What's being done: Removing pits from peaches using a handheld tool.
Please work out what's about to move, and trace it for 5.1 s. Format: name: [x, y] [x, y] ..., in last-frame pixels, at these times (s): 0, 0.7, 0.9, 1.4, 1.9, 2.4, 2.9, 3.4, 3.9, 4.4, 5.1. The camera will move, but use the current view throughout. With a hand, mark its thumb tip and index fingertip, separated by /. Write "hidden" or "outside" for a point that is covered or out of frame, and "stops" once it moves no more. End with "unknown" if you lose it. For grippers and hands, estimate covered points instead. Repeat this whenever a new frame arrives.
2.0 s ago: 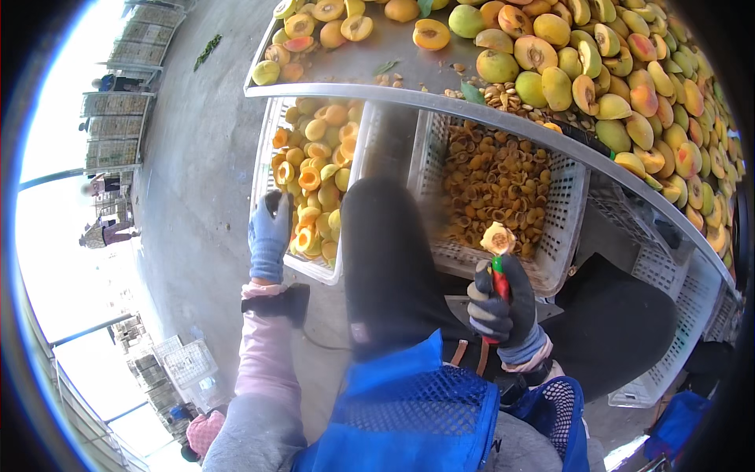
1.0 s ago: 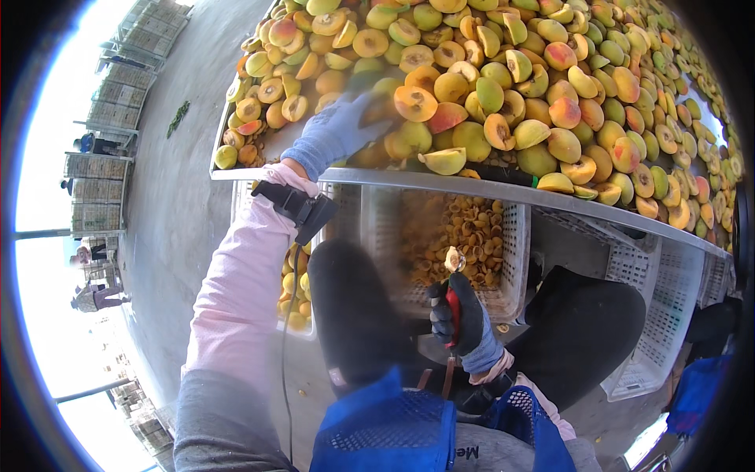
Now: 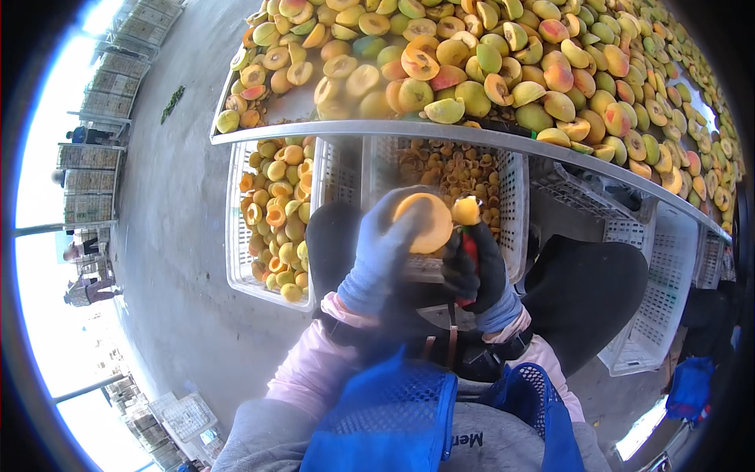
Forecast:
red and green pitting tool: [468, 245] [454, 265] [452, 265] [457, 280] [452, 280] [464, 256] [461, 259] [473, 244] [460, 241] [460, 258] [458, 279]
yellow peach half: [423, 222] [441, 235] [441, 236] [456, 242] [454, 245] [404, 240] hidden hidden hidden hidden hidden
pale yellow peach half: [334, 109] [334, 109] [334, 109] [334, 109] [334, 109] [334, 109] [334, 109] [368, 116] [451, 212] [457, 226] [459, 241]
left hand: [420, 204]/[426, 196] [428, 220]/[432, 207] [430, 219]/[436, 211] [450, 239]/[456, 226] [438, 218]/[462, 240] [379, 220]/[397, 225] [288, 215]/[284, 213] [385, 122]/[370, 112] [447, 202]/[448, 192] [440, 207]/[449, 205] [460, 229]/[470, 222]
right hand: [480, 223]/[451, 243] [447, 275]/[449, 256] [446, 275]/[447, 261] [463, 260]/[452, 293] [457, 263]/[455, 296] [472, 240]/[457, 258] [469, 239]/[447, 259] [475, 225]/[453, 244] [452, 252]/[456, 236] [452, 269]/[449, 252] [462, 261]/[448, 289]

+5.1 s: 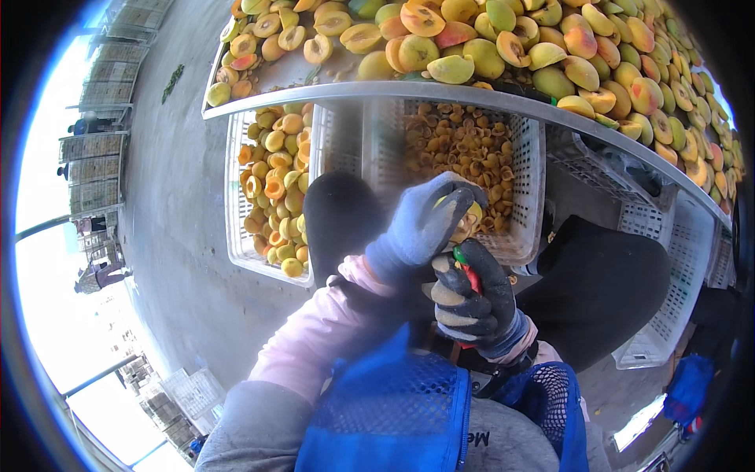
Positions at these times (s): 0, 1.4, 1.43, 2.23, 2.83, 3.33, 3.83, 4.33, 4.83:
red and green pitting tool: [462, 262] [472, 231] [474, 228] [485, 204] [477, 223] [487, 227] [461, 265] [471, 258] [481, 251]
yellow peach half: [376, 67] hidden hidden [466, 172] [468, 189] [482, 194] [460, 212] [464, 207] [440, 214]
left hand: [466, 204]/[479, 196] [385, 81]/[357, 63] [384, 83]/[357, 64] [456, 191]/[467, 139] [455, 193]/[469, 158] [481, 180]/[497, 169] [456, 194]/[472, 191] [441, 183]/[471, 197] [422, 202]/[433, 195]
right hand: [469, 241]/[451, 274] [479, 211]/[456, 224] [482, 210]/[457, 222] [480, 204]/[460, 212] [467, 238]/[469, 217] [472, 233]/[456, 233] [467, 240]/[456, 278] [473, 237]/[469, 269] [490, 236]/[489, 271]

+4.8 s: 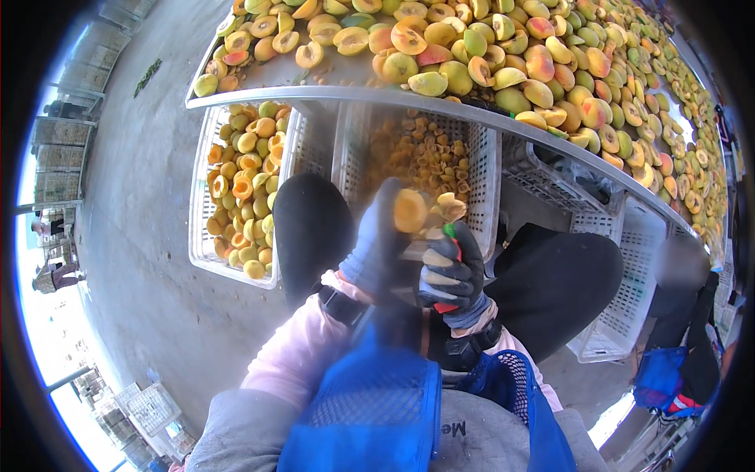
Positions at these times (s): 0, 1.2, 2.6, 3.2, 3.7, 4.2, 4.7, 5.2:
red and green pitting tool: [452, 236] [464, 214] [441, 243] hidden hidden hidden hidden hidden
orange peach half: [408, 39] [437, 59] [433, 215] [436, 196] [435, 201] [439, 207] [431, 215] [424, 221]
left hand: [396, 197]/[405, 193] [449, 86]/[442, 30] [418, 212]/[418, 187] [427, 181]/[435, 176] [428, 182]/[437, 184] [438, 188]/[443, 193] [431, 198]/[438, 201] [428, 205]/[430, 205]
right hand: [459, 225]/[461, 252] [470, 202]/[443, 216] [433, 249]/[430, 240] [429, 234]/[417, 231] [431, 227]/[420, 226] [419, 237]/[407, 233] [418, 266]/[415, 256] [421, 247]/[410, 268]

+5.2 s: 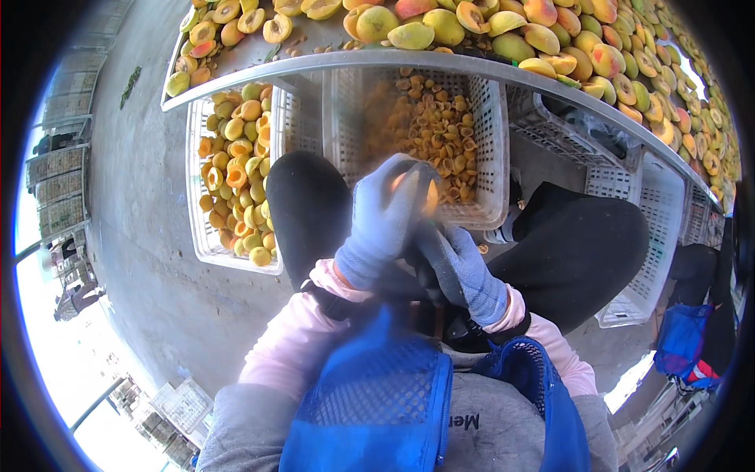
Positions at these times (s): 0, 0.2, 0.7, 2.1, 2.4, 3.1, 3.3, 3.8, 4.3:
red and green pitting tool: hidden [436, 255] [447, 254] [455, 227] [467, 219] [463, 194] [457, 197] [441, 174] [460, 167]
orange peach half: [422, 192] [425, 185] [431, 186] [458, 187] [412, 176] [232, 196] hidden hidden hidden
yellow-green peach half: [376, 24] [376, 24] [376, 24] [376, 24] [376, 24] [376, 24] [376, 24] [376, 14] [368, 5]
left hand: [425, 174]/[428, 173] [426, 170]/[438, 168] [437, 180]/[449, 161] [449, 164]/[466, 181] [386, 144]/[417, 164] [220, 196]/[216, 186] [266, 227]/[245, 218] [373, 24]/outside [374, 37]/[364, 5]
right hand: [421, 223]/[414, 245] [430, 220]/[419, 252] [440, 217]/[428, 257] [463, 207]/[465, 235] [477, 197]/[465, 221] [436, 206]/[439, 179] [435, 204]/[435, 189] [425, 179]/[422, 174] [447, 167]/[436, 171]

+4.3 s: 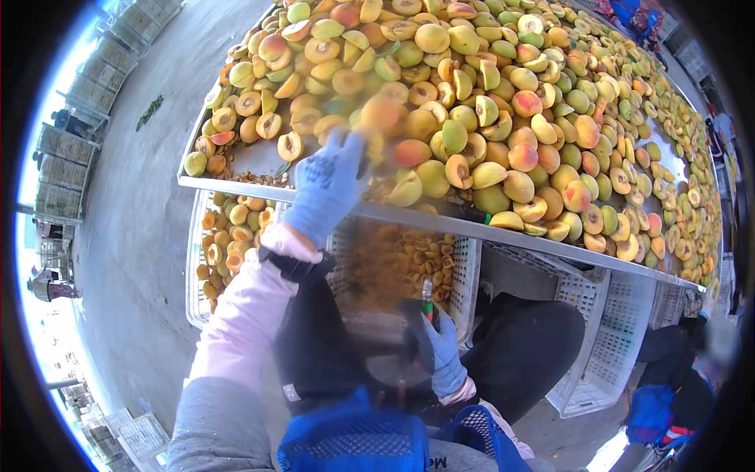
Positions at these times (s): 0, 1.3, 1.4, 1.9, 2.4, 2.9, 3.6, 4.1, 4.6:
red and green pitting tool: [427, 307] [427, 305] [441, 303] [440, 306] [413, 341] [407, 371] [409, 340] [428, 321] [444, 308]
yellow-green peach half: [370, 146] [375, 159] [377, 172] [407, 309] [402, 319] [410, 320] hidden hidden hidden
pale green peach half: [405, 189] [405, 189] [405, 189] [405, 189] [405, 189] [405, 189] [405, 189] [406, 180] [413, 315]
left hand: [371, 182]/[366, 149] [393, 191]/[373, 159] [395, 201]/[374, 154] [409, 303]/[410, 276] [388, 305]/[398, 294] [404, 312]/[407, 298] [248, 277]/[242, 270] [417, 202]/[400, 177] [409, 324]/[405, 276]
right hand: [415, 308]/[408, 307] [418, 304]/[405, 304] [429, 302]/[415, 301] [418, 317]/[414, 304] [402, 348]/[407, 327] [407, 353]/[393, 359] [417, 325]/[403, 349] [440, 305]/[414, 319] [430, 316]/[419, 298]

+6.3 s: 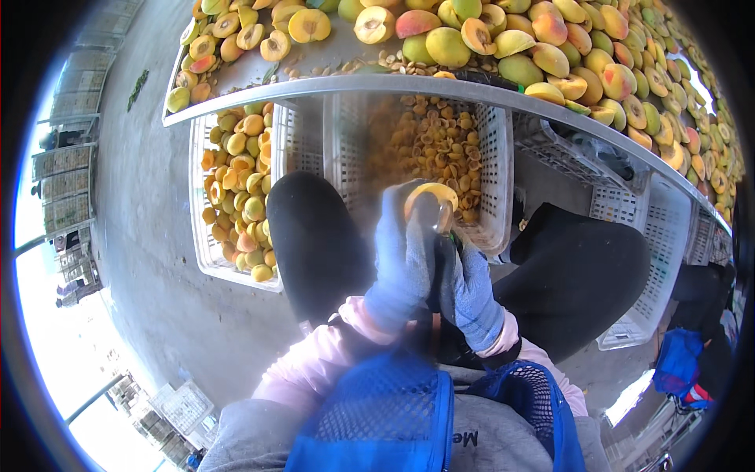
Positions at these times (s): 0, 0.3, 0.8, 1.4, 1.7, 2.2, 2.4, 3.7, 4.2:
red and green pitting tool: [448, 236] [448, 232] [448, 239] [439, 247] [437, 251] [438, 256] [431, 289] [445, 227] [429, 210]
pale green peach half: [432, 204] [429, 198] [430, 208] [427, 222] [421, 217] [426, 224] [418, 223] hidden hidden
small yellow peach half: [275, 46] [275, 46] [275, 46] [275, 46] [275, 46] [275, 46] [275, 46] [284, 41] [416, 179]
left hand: [422, 201]/[424, 181] [422, 203]/[418, 175] [424, 209]/[421, 183] [422, 222]/[424, 190] [424, 217]/[424, 187] [426, 206]/[429, 195] [430, 207]/[437, 202] [308, 49]/[284, 33] [396, 158]/[411, 147]
right hand: [439, 247]/[435, 229] [441, 244]/[438, 221] [438, 251]/[430, 232] [427, 254]/[422, 242] [421, 258]/[418, 247] [423, 265]/[414, 266] [434, 252]/[410, 287] [453, 202]/[429, 223] [421, 221]/[418, 206]

